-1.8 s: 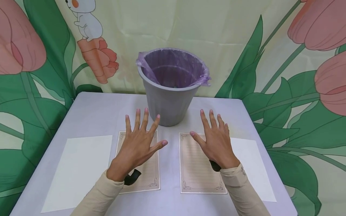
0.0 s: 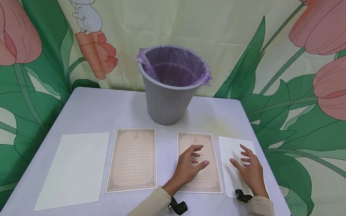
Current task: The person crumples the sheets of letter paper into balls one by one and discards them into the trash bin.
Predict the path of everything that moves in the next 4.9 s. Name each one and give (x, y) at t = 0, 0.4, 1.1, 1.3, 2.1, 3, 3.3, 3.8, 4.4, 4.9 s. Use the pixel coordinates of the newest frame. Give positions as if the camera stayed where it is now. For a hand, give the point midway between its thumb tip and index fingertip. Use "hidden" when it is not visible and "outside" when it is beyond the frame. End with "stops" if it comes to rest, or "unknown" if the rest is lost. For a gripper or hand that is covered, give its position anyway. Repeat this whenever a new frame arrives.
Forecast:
plain white paper sheet: (238, 158) (238, 158) (238, 158) (238, 158) (234, 171) (237, 173) (232, 177) (235, 174) (222, 179) (207, 163)
left hand: (209, 154) (219, 157) (228, 164) (228, 164) (228, 165) (227, 160) (223, 155) (228, 155) (215, 147) (192, 137)
right hand: (238, 153) (246, 156) (260, 163) (259, 163) (261, 165) (264, 165) (259, 164) (263, 162) (250, 159) (233, 162)

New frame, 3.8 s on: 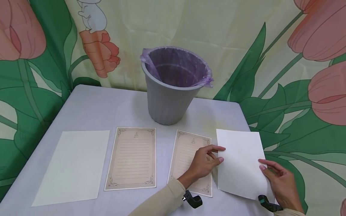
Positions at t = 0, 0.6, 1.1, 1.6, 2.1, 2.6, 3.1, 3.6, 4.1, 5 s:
plain white paper sheet: (241, 163) (229, 161) (210, 154) (203, 155) (199, 151) (195, 153) (198, 154) (199, 159) (197, 158) (188, 159)
left hand: (227, 156) (214, 147) (193, 137) (183, 136) (184, 139) (182, 139) (182, 139) (184, 141) (188, 143) (185, 142)
right hand: (260, 163) (248, 160) (232, 163) (224, 156) (216, 151) (214, 142) (212, 142) (211, 146) (203, 147) (194, 150)

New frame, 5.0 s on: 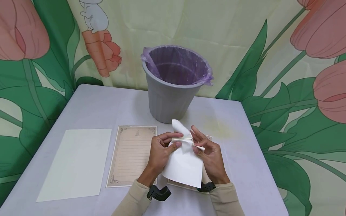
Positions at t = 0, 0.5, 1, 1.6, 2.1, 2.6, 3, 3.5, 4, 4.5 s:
plain white paper sheet: (185, 155) (185, 156) (186, 157) (185, 153) (180, 149) stops
right hand: (194, 148) (191, 148) (193, 143) (190, 144) (185, 148) (184, 148) (184, 146) (184, 145) (186, 140) (184, 139)

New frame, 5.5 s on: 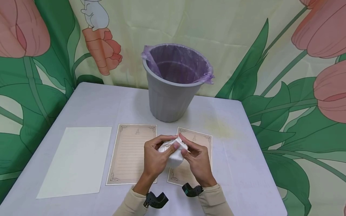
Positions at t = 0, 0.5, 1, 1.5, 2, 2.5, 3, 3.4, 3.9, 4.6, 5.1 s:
plain white paper sheet: (175, 151) (178, 153) (178, 156) (179, 157) (178, 153) (179, 154) (175, 148) (174, 147) (175, 147) (174, 147) (175, 150)
left hand: (179, 142) (178, 148) (178, 152) (175, 146) (178, 144) (179, 147) (173, 141) stops
right hand: (181, 143) (183, 144) (180, 147) (178, 145) (179, 146) (181, 146) (177, 144) (175, 145) (176, 142) (178, 142) (179, 150)

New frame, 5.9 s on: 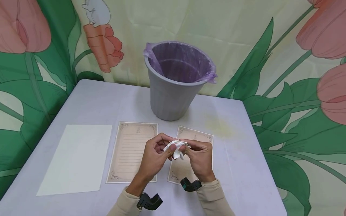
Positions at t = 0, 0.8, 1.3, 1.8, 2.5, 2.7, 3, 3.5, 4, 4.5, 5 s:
plain white paper sheet: (177, 149) (176, 153) (175, 149) (177, 148) (176, 143) (174, 142) (176, 150) (174, 152) (174, 149) (173, 148) (170, 146)
left hand: (178, 144) (177, 155) (173, 148) (175, 146) (176, 146) (173, 144) (173, 148) (173, 153) (177, 149) (177, 150) (173, 147)
right hand: (181, 144) (179, 149) (175, 148) (176, 148) (176, 142) (175, 141) (180, 148) (177, 154) (177, 147) (177, 143) (174, 144)

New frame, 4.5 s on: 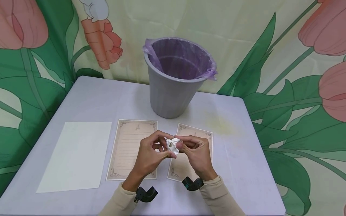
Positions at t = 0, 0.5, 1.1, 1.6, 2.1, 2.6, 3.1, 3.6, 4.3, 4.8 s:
plain white paper sheet: (173, 146) (169, 144) (173, 142) (175, 140) (176, 140) (176, 141) (178, 137) (174, 139) (176, 142) (177, 145)
left hand: (177, 148) (172, 145) (174, 142) (177, 140) (178, 141) (178, 141) (178, 138) (176, 138) (177, 139) (178, 143)
right hand: (177, 141) (173, 142) (174, 142) (178, 141) (178, 138) (178, 138) (178, 134) (176, 136) (180, 143) (178, 145)

